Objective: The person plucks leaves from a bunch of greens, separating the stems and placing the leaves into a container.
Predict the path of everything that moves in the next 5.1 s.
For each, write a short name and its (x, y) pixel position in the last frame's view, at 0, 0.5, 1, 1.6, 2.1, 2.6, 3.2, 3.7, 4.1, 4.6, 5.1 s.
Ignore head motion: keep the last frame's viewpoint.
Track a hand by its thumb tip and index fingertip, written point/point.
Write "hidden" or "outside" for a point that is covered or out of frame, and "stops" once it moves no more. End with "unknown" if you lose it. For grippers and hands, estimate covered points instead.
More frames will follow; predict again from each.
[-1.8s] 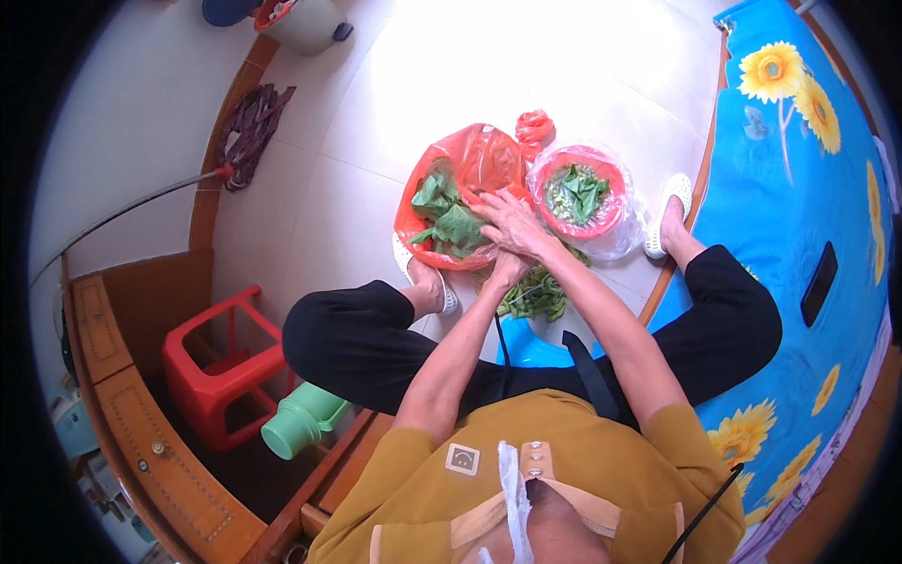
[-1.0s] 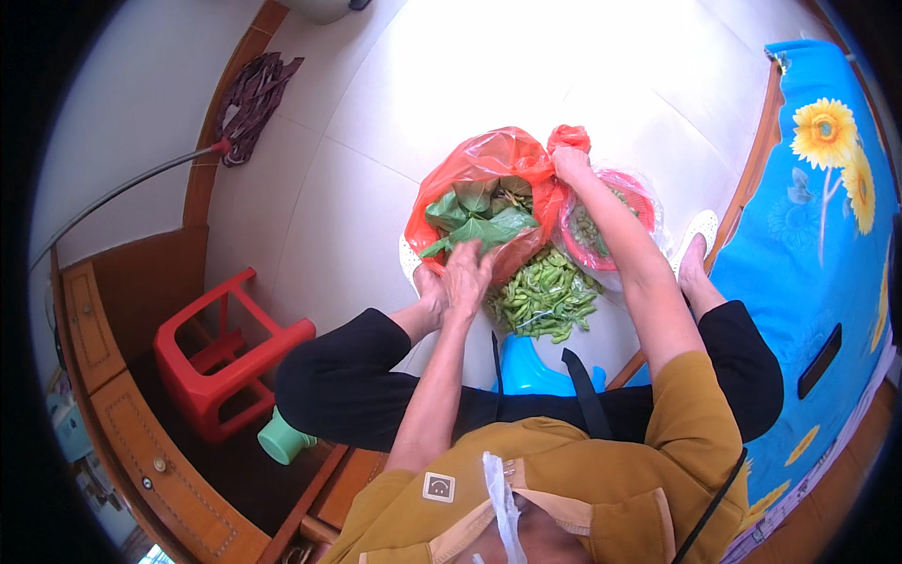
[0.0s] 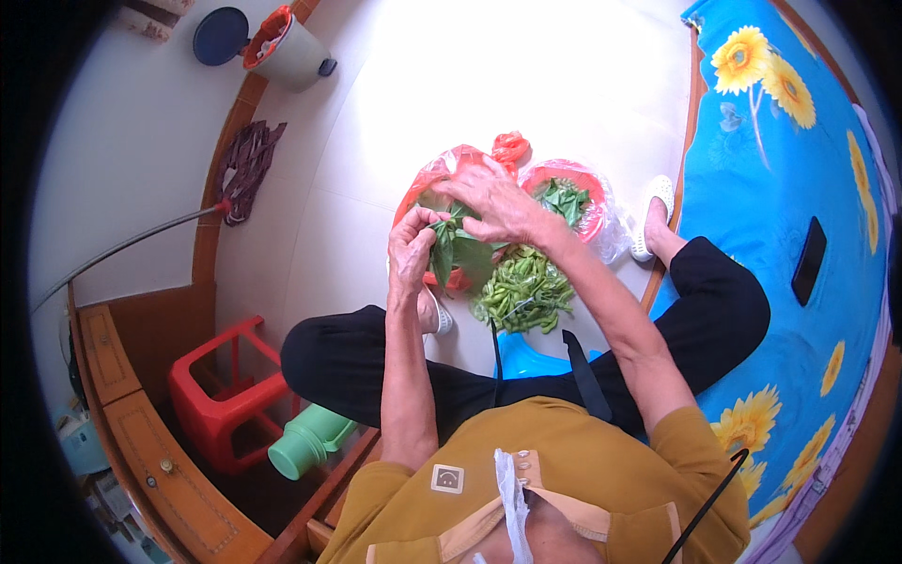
leafy green sprig: (451, 240) (500, 259) (503, 263) (506, 264) (498, 258) (491, 251) (487, 248) (495, 247) (482, 243) (491, 245) (488, 255)
left hand: (433, 236)/(442, 222) (500, 254)/(500, 246) (506, 260)/(505, 259) (508, 256)/(507, 255) (505, 247)/(505, 247) (493, 235)/(493, 233) (482, 227)/(481, 223) (503, 232)/(502, 228) (469, 217)/(471, 213) (488, 225)/(490, 214) (498, 247)/(494, 243)
right hand: (469, 217)/(444, 185) (518, 256)/(514, 249) (527, 261)/(528, 247) (523, 238)/(519, 248) (512, 255)/(505, 246) (513, 250)/(504, 243) (546, 220)/(539, 219) (526, 234)/(517, 232) (570, 211)/(584, 176) (511, 249)/(512, 239) (512, 254)/(511, 243)

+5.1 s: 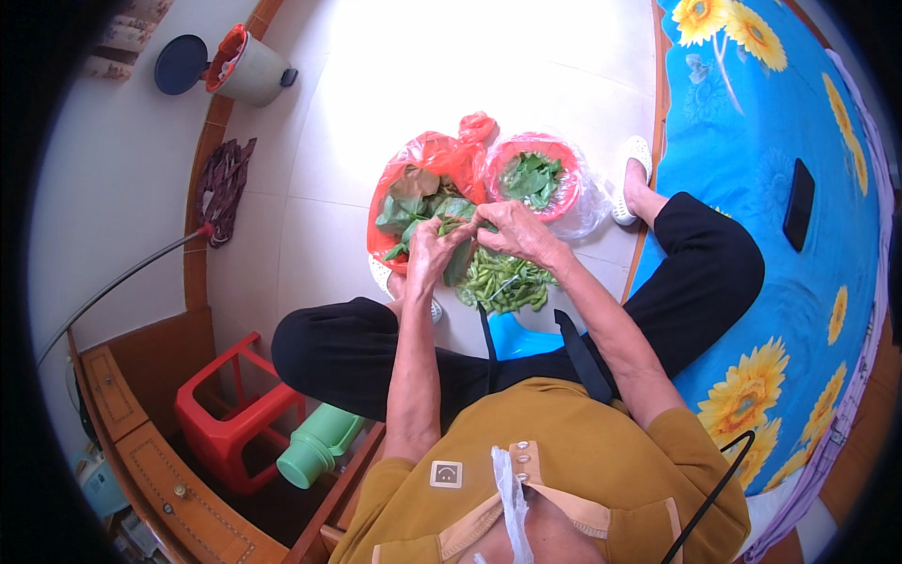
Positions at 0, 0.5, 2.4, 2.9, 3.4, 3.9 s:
leafy green sprig: (459, 237) (467, 240) (474, 224) (483, 221) stops
left hand: (469, 227)/(466, 225) (468, 228)/(470, 233) (490, 230)/(487, 219) (493, 211)/(493, 206) (497, 217)/(498, 208) (481, 208)/(483, 204)
right hand: (484, 232)/(482, 222) (497, 224)/(497, 218) (526, 189)/(509, 190) (510, 214)/(509, 205) (501, 221)/(499, 191) (497, 211)/(497, 211)

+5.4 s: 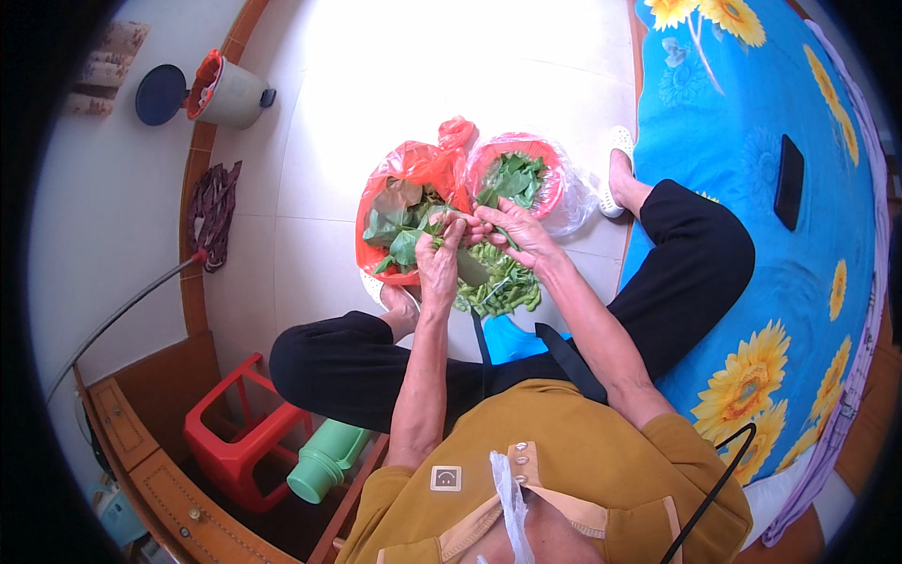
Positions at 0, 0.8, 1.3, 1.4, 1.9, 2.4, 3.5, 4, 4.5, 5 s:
leafy green sprig: (455, 237) (451, 239) (462, 258) (480, 268) (480, 276) (491, 261) (485, 251) (485, 248) (481, 249) (476, 249)
left hand: (459, 220)/(466, 218) (448, 216)/(454, 217) (478, 236)/(482, 236) (493, 248)/(494, 244) (491, 267)/(479, 237) (487, 278)/(479, 250) (478, 248)/(478, 244) (482, 244)/(481, 248) (474, 250)/(472, 242) (467, 241)/(468, 241)
right hand: (486, 207)/(483, 208) (489, 215)/(485, 212) (513, 197)/(517, 194) (517, 182)/(532, 177) (497, 225)/(494, 227) (493, 247)/(496, 245) (488, 244)/(489, 243) (490, 242)/(489, 239) (486, 248)/(487, 238) (478, 248)/(476, 245)

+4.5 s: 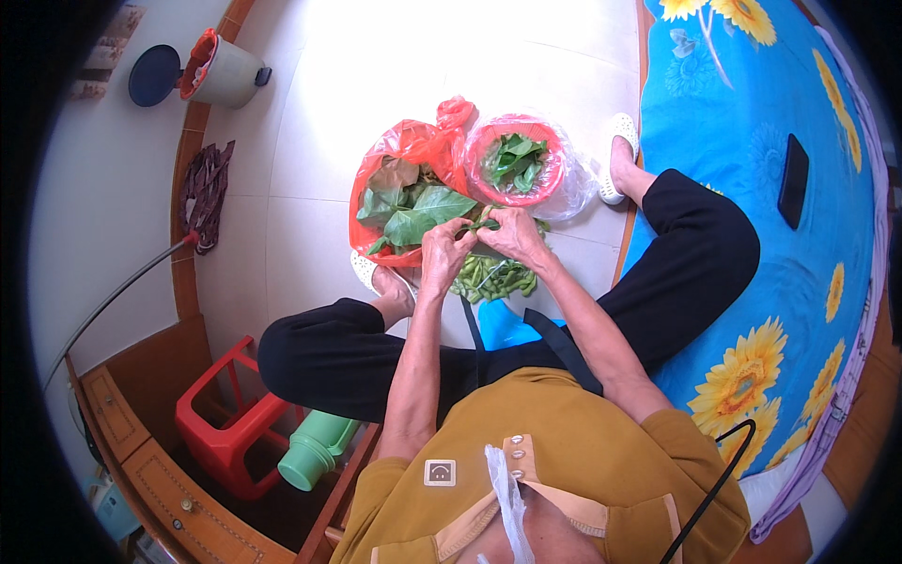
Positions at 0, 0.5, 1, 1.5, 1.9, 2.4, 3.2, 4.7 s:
leafy green sprig: (478, 231) (473, 232) (473, 233) (476, 228) (472, 221) (456, 210) (454, 206) (431, 209)
left hand: (471, 233)/(469, 224) (464, 223)/(465, 223) (461, 218)/(456, 212) (466, 219)/(462, 213) (461, 217)/(461, 208) (448, 209)/(449, 201) (448, 204)/(449, 202) (441, 213)/(441, 204)
right hand: (483, 230)/(484, 221) (476, 230)/(473, 227) (479, 230)/(477, 234) (470, 224)/(466, 226) (472, 220)/(470, 223) (473, 234)/(474, 238) (469, 218)/(462, 218) (511, 177)/(507, 170)

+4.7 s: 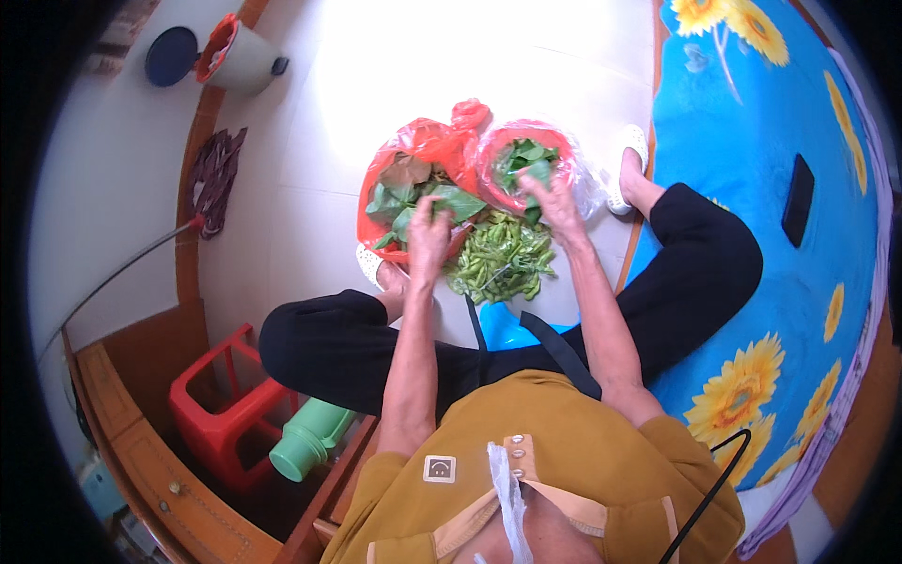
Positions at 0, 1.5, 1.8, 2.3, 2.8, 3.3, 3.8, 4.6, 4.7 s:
leafy green sprig: hidden (401, 225) (403, 217) (404, 217) (456, 247) (463, 260) (453, 259) (459, 252) (459, 252)
left hand: (449, 213)/(449, 204) (374, 212)/(385, 207) (377, 222)/(378, 197) (384, 209)/(380, 202) (446, 235)/(452, 225) (474, 244)/(466, 238) (462, 230)/(461, 233) (462, 221)/(462, 222) (462, 220)/(462, 220)
right hand: (521, 181)/(517, 174) (422, 187)/(400, 163) (422, 187)/(417, 178) (419, 176)/(417, 169) (472, 224)/(467, 225) (484, 241)/(487, 237) (477, 235)/(476, 232) (467, 233)/(465, 236) (466, 231)/(462, 236)

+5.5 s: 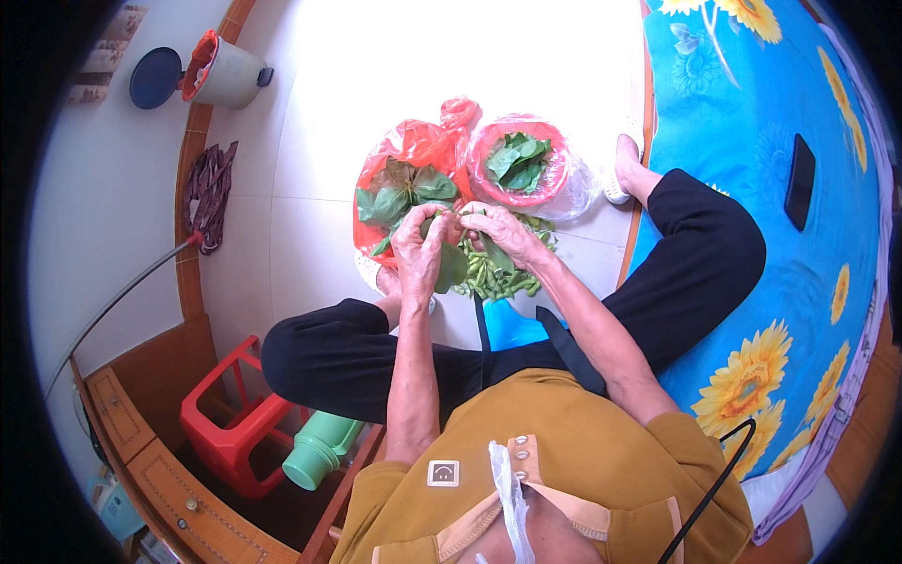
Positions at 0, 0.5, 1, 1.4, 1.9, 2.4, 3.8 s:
left hand: (446, 218)/(445, 213) (427, 209)/(430, 207) (443, 215)/(447, 200) (456, 240)/(462, 224) (465, 234)/(463, 232) (460, 231)/(462, 229) (434, 213)/(435, 213)
right hand: (466, 219)/(461, 227) (489, 194)/(496, 196) (479, 223)/(480, 227) (482, 231)/(480, 228) (478, 236)/(479, 227) (475, 213)/(475, 225) (463, 229)/(461, 240)

